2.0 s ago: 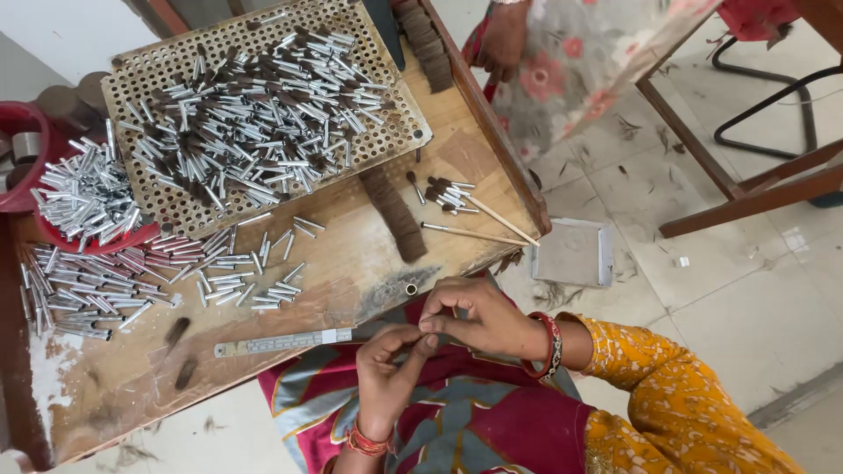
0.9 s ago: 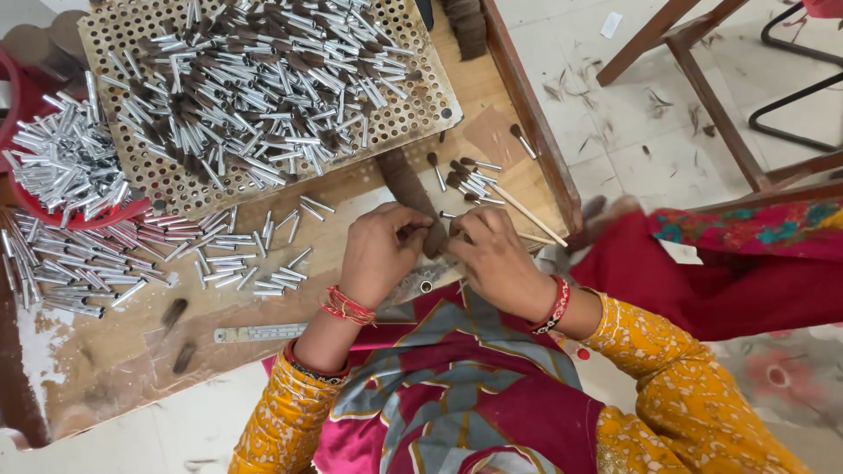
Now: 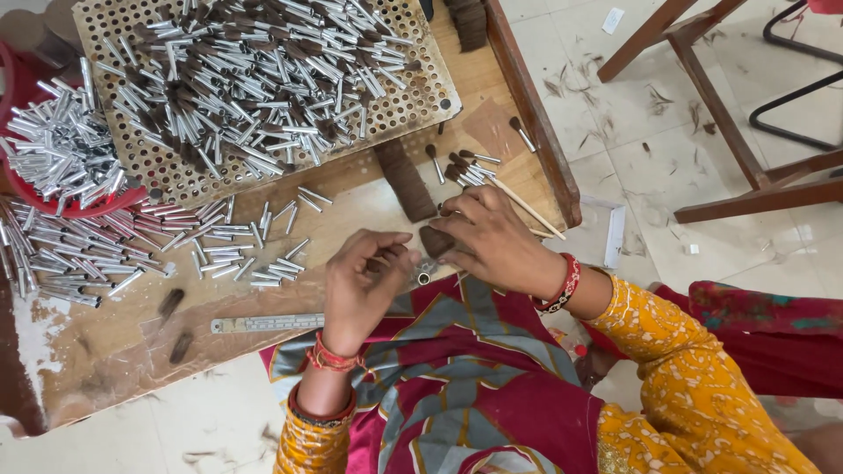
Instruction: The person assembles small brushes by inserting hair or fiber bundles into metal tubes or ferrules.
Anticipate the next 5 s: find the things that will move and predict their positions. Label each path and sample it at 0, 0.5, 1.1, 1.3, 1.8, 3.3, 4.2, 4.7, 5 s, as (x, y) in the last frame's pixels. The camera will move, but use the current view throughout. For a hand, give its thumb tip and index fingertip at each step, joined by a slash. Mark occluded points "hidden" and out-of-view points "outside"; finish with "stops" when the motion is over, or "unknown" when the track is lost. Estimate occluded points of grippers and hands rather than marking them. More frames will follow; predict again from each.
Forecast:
small brass shaping cup: (423, 278) (375, 256) (355, 248) stops
left hand: (411, 256)/(406, 238) (385, 260)/(372, 247) (421, 286)/(394, 228) (415, 276)/(391, 224) (442, 264)/(426, 231) (412, 266)/(408, 245) (429, 244)/(422, 227) (426, 251)/(421, 224) (433, 253)/(426, 230)
right hand: (447, 260)/(434, 223) (446, 260)/(433, 227) (483, 263)/(454, 203) (470, 265)/(456, 201) (450, 258)/(439, 241) (459, 276)/(453, 262) (478, 274)/(450, 267) (460, 272)/(447, 260) (457, 270)/(449, 262)

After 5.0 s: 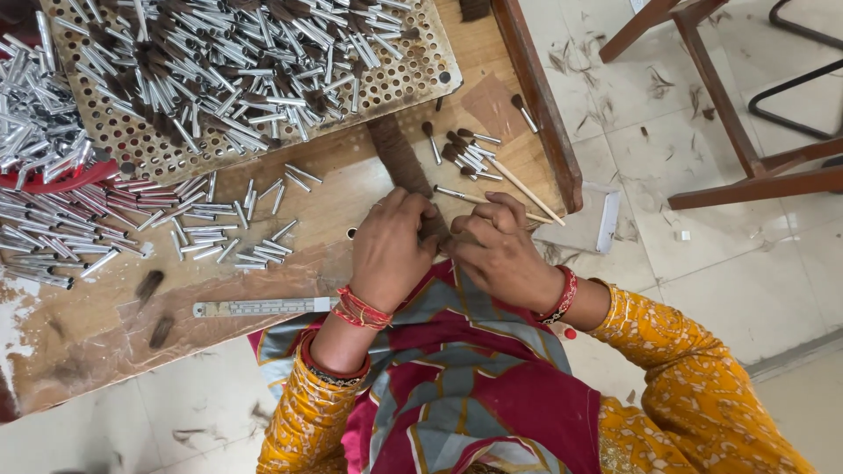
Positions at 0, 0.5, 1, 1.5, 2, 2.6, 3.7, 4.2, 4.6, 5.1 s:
small brass shaping cup: (352, 233) (352, 233) (352, 233) (352, 233) (352, 233) (358, 235) (425, 277) (422, 284) (425, 277) (422, 258)
small brown hair tuft: hidden hidden (437, 249) (438, 281) (439, 287) (447, 269) (429, 274) (425, 279) (428, 273) (424, 255)
left hand: (434, 240)/(427, 216) (427, 233)/(421, 209) (411, 247)/(399, 231) (432, 287)/(429, 281) (437, 292)/(441, 290) (372, 246)/(351, 225) (414, 289)/(410, 271) (421, 292)/(402, 260) (416, 294)/(395, 255) (261, 273)/(257, 276)
right hand: (457, 258)/(450, 250) (464, 265)/(452, 258) (465, 271)/(445, 251) (463, 293)/(448, 278) (451, 300)/(442, 285) (459, 271)/(451, 266) (441, 298)/(426, 261) (445, 310)/(427, 277) (435, 291)/(419, 271) (427, 263)/(417, 246)

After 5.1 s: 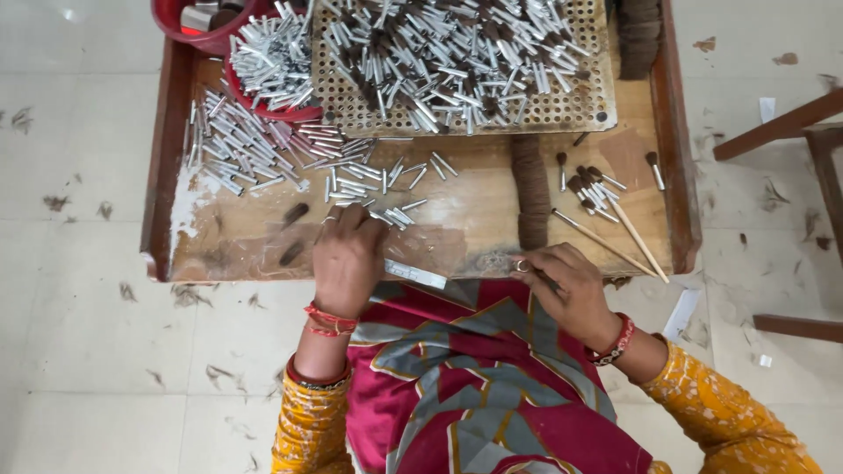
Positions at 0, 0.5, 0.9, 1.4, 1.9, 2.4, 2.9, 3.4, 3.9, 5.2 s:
small brown hair tuft: (522, 263) (523, 266) (519, 267) (517, 265) (518, 264) (518, 262) (515, 289) (524, 289) (505, 300) (523, 304)
left hand: (382, 230)/(379, 231) (492, 280)/(487, 263) (516, 282)/(504, 263) (523, 277)/(509, 258) (505, 276)/(505, 259) (518, 281)/(506, 259) (506, 294)/(519, 295) (501, 295)/(505, 295) (503, 306)/(505, 305) (499, 300)/(502, 294)
right hand: (522, 272)/(519, 253) (517, 279)/(519, 261) (520, 279)/(517, 259) (523, 283)/(519, 261) (519, 281)/(515, 253) (526, 265)/(522, 260) (531, 298)/(525, 287) (552, 289)/(542, 278) (522, 321)/(514, 294) (540, 309)/(536, 302)

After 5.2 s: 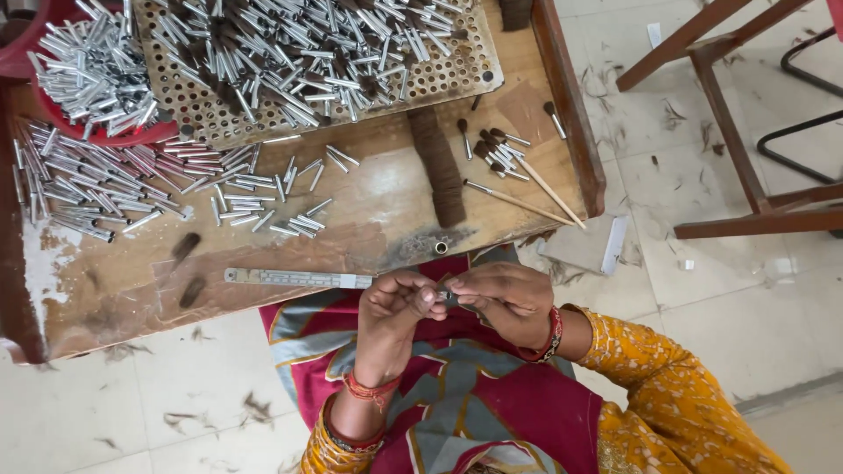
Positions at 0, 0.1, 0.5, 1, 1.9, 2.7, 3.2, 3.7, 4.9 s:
small brown hair tuft: (449, 295) (452, 294) (454, 295) (449, 290) (455, 292) (459, 281) hidden hidden (436, 254)
silver metal ferrule: (441, 296) (442, 294) (447, 299) (440, 289) (444, 291) (446, 285) (444, 299) (413, 258) (426, 254)
left hand: (428, 293)/(430, 287) (430, 289)/(427, 283) (434, 293)/(431, 287) (425, 286)/(422, 283) (433, 296)/(425, 284) (431, 292)/(426, 287) (433, 293)/(426, 288) (412, 264)/(409, 254) (424, 267)/(420, 252)
right hand: (468, 295)/(461, 290) (470, 295)/(463, 290) (467, 298)/(461, 287) (461, 296)/(451, 283) (469, 309)/(457, 279) (462, 314)/(454, 274) (458, 307)/(448, 277) (508, 216)/(510, 195) (504, 215)/(499, 196)

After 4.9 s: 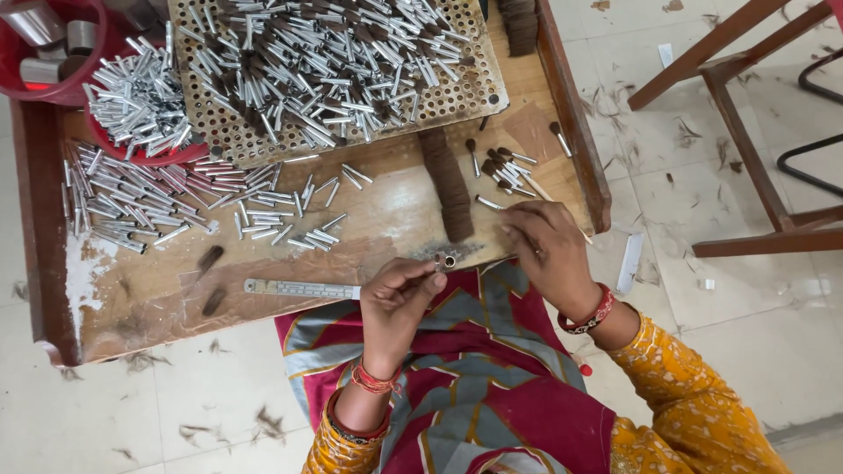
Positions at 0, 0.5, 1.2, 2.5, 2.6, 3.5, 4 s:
small brown hair tuft: (448, 266) (456, 284) (454, 273) (435, 292) (422, 297) (381, 287) (382, 289)
silver metal ferrule: (437, 266) (451, 285) (452, 287) (438, 294) (429, 298) (393, 283) (395, 288)
left hand: (436, 278)/(432, 264) (458, 300)/(453, 289) (451, 304)/(447, 288) (432, 324)/(437, 314) (421, 334)/(424, 316) (357, 300)/(348, 281) (364, 303)/(352, 288)
right hand: (513, 229)/(508, 211) (464, 288)/(464, 280) (471, 278)/(461, 261) (444, 304)/(444, 297) (438, 302)/(434, 294) (414, 296)/(396, 285) (414, 301)/(399, 288)

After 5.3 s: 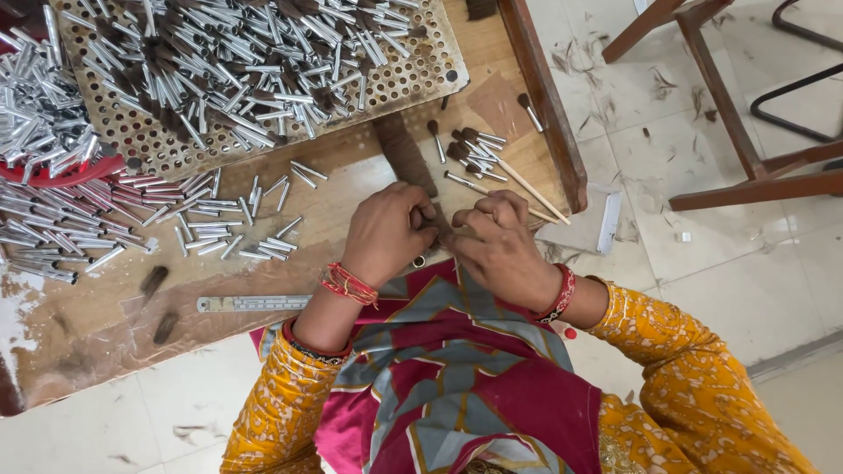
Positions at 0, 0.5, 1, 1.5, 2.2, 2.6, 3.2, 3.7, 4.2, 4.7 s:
small brown hair tuft: hidden hidden (440, 250) (440, 289) (441, 294) (437, 253) (429, 256) (428, 267) (429, 253) (428, 255)
left hand: (429, 234)/(424, 216) (434, 232)/(421, 215) (396, 250)/(380, 238) (435, 297)/(435, 284) (437, 299)/(443, 299) (421, 266)/(417, 246) (421, 269)/(418, 254) (426, 279)/(399, 237) (368, 259)/(354, 232) (294, 231)/(291, 236)
right hand: (453, 252)/(447, 241) (460, 258)/(455, 255) (465, 267)/(448, 248) (464, 303)/(451, 284) (459, 299)/(451, 289) (450, 257)/(443, 247) (439, 275)/(427, 243) (442, 298)/(421, 259) (438, 264)/(429, 249) (432, 269)/(421, 249)

